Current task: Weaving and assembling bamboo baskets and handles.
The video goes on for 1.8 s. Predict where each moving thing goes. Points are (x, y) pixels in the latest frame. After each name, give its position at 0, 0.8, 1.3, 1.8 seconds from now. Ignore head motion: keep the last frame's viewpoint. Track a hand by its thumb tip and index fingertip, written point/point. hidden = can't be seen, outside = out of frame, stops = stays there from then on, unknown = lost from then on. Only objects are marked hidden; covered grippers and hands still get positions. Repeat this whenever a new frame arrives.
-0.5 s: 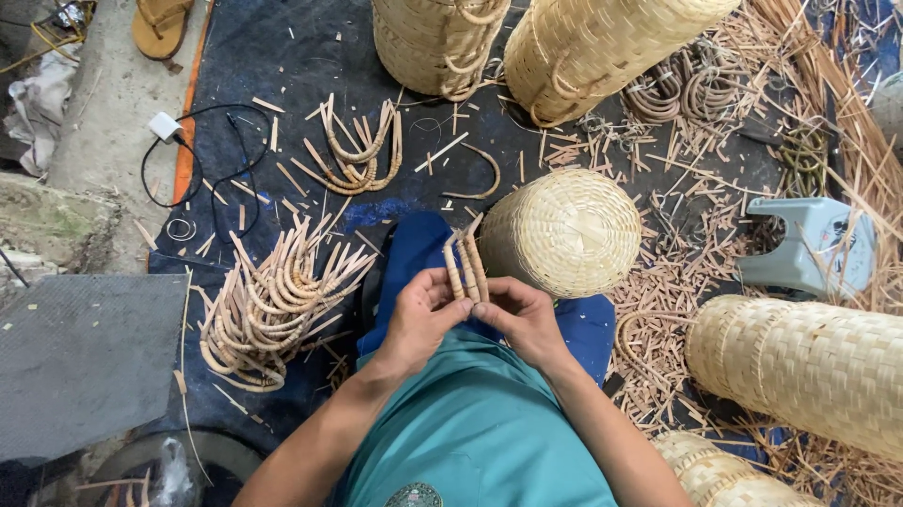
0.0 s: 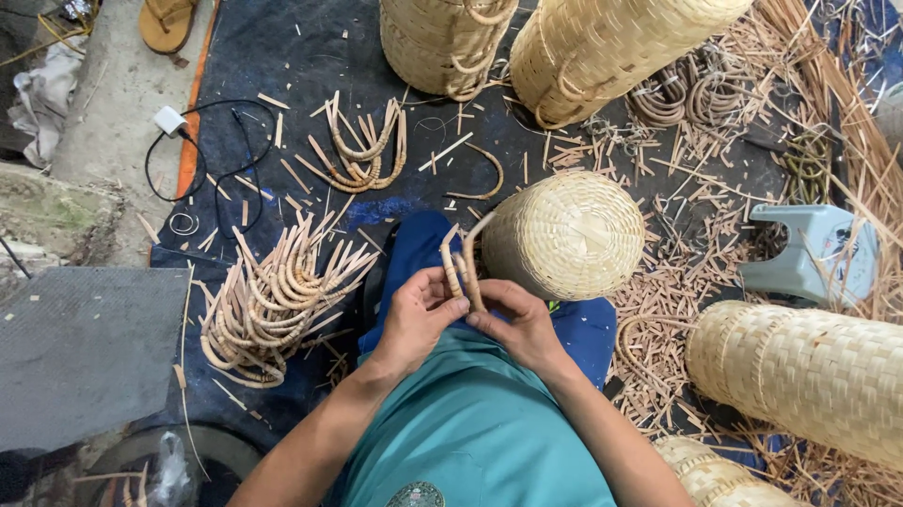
small bunch of curved bamboo handles: (463, 270) (478, 283) (480, 285) (474, 278)
single curved bamboo handle: hidden hidden (284, 281) (287, 260)
left hand: (464, 300)/(461, 273) (310, 316)/(306, 306) (319, 309)/(311, 296) (293, 273)/(278, 263)
right hand: (472, 316)/(471, 287) (475, 328)/(475, 314) (476, 328)/(474, 311) (467, 321)/(465, 306)

